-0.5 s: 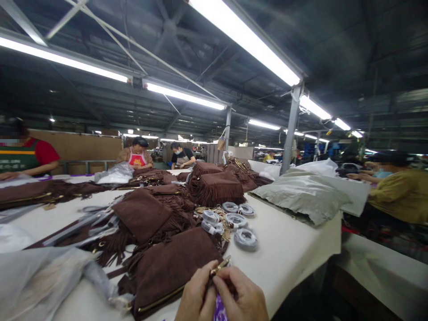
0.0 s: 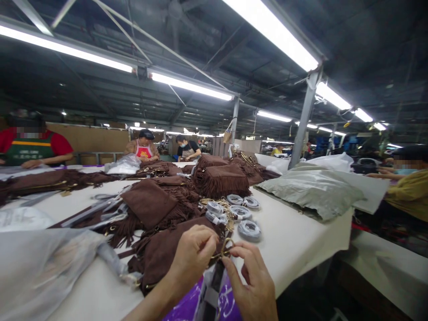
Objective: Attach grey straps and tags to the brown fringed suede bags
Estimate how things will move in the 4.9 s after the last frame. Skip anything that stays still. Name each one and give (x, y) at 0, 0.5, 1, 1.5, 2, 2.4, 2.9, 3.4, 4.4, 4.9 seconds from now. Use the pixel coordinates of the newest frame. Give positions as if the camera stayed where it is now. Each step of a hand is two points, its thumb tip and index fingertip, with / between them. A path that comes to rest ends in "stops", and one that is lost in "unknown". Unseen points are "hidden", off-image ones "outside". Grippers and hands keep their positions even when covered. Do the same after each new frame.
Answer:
brown fringed suede bag: (164, 252) (185, 245) (181, 239) (179, 239) (178, 239) (179, 242) (180, 242) (174, 236) stops
coiled grey strap with gold clasps: (213, 296) (231, 288) (221, 283) (209, 274) (206, 279) (223, 274) (220, 273) (211, 270) (188, 278) (191, 284)
left hand: (218, 240)/(219, 256) (181, 283)/(185, 254) (165, 240)/(163, 251) (158, 239)/(158, 245) (154, 261)/(164, 260) (155, 262)/(166, 259) (159, 262)/(167, 262) (163, 245)/(167, 249) (177, 263)/(175, 264) (161, 263)/(162, 272)
right hand: (226, 257)/(227, 255) (225, 231)/(224, 236) (192, 258)/(190, 266) (174, 260)/(175, 266) (171, 256)/(170, 264) (180, 261)/(176, 269) (173, 260)/(168, 268) (184, 242)/(174, 243) (179, 241)/(180, 244) (184, 248)/(185, 256)

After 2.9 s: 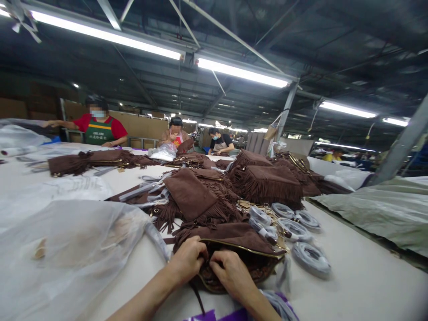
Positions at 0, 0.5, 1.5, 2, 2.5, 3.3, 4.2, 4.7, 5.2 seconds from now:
brown fringed suede bag: (225, 246) (227, 245) (231, 245) (232, 247) (234, 246) (232, 247) (239, 249) (234, 250) (233, 256)
coiled grey strap with gold clasps: (278, 305) (278, 306) (245, 303) (248, 312) (251, 313) (250, 317) (253, 317) (259, 305) hidden
left hand: (200, 260)/(208, 262) (210, 248)/(216, 255) (226, 275)/(224, 275) (210, 270)/(211, 280) (230, 275)/(229, 271) (230, 273)/(229, 282) (230, 273)/(229, 281) (213, 253)/(218, 262) (212, 251)/(214, 263)
right hand: (215, 263)/(209, 270) (234, 251)/(222, 248) (235, 253)/(230, 253) (238, 262)/(235, 268) (241, 265)/(235, 270) (237, 271)/(232, 277) (242, 290)/(233, 275) outside/(260, 317) unknown

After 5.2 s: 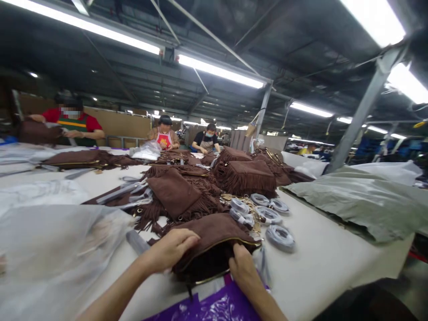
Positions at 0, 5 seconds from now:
brown fringed suede bag: (211, 243) (205, 275)
left hand: (195, 242)/(196, 254) (234, 316)/outside

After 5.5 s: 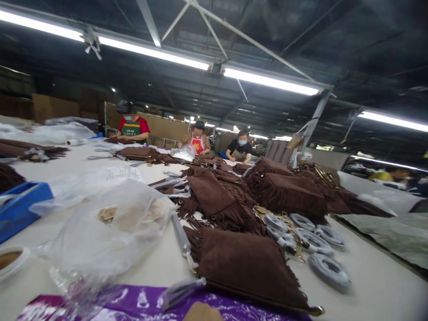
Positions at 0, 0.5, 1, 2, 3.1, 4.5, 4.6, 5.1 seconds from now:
brown fringed suede bag: (246, 267) (234, 258) (235, 255) (235, 255) (233, 251) (228, 238) stops
brown paper tag with string: hidden hidden hidden (210, 295) (208, 288) (204, 263) stops

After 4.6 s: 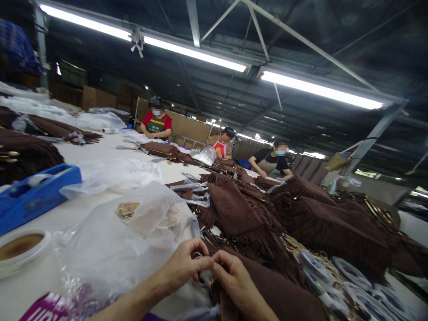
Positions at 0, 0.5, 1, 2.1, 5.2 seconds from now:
brown fringed suede bag: (271, 289) (272, 291) (272, 291) (272, 291) (281, 278)
left hand: (214, 263)/(208, 260) (210, 262)/(202, 264) (210, 280)/(218, 271) (217, 320)/(221, 305) (250, 289)/(260, 291)
right hand: (210, 263)/(214, 274) (218, 290)/(216, 289) (222, 308)/(216, 313) (205, 303)/(204, 302) outside/(296, 304)

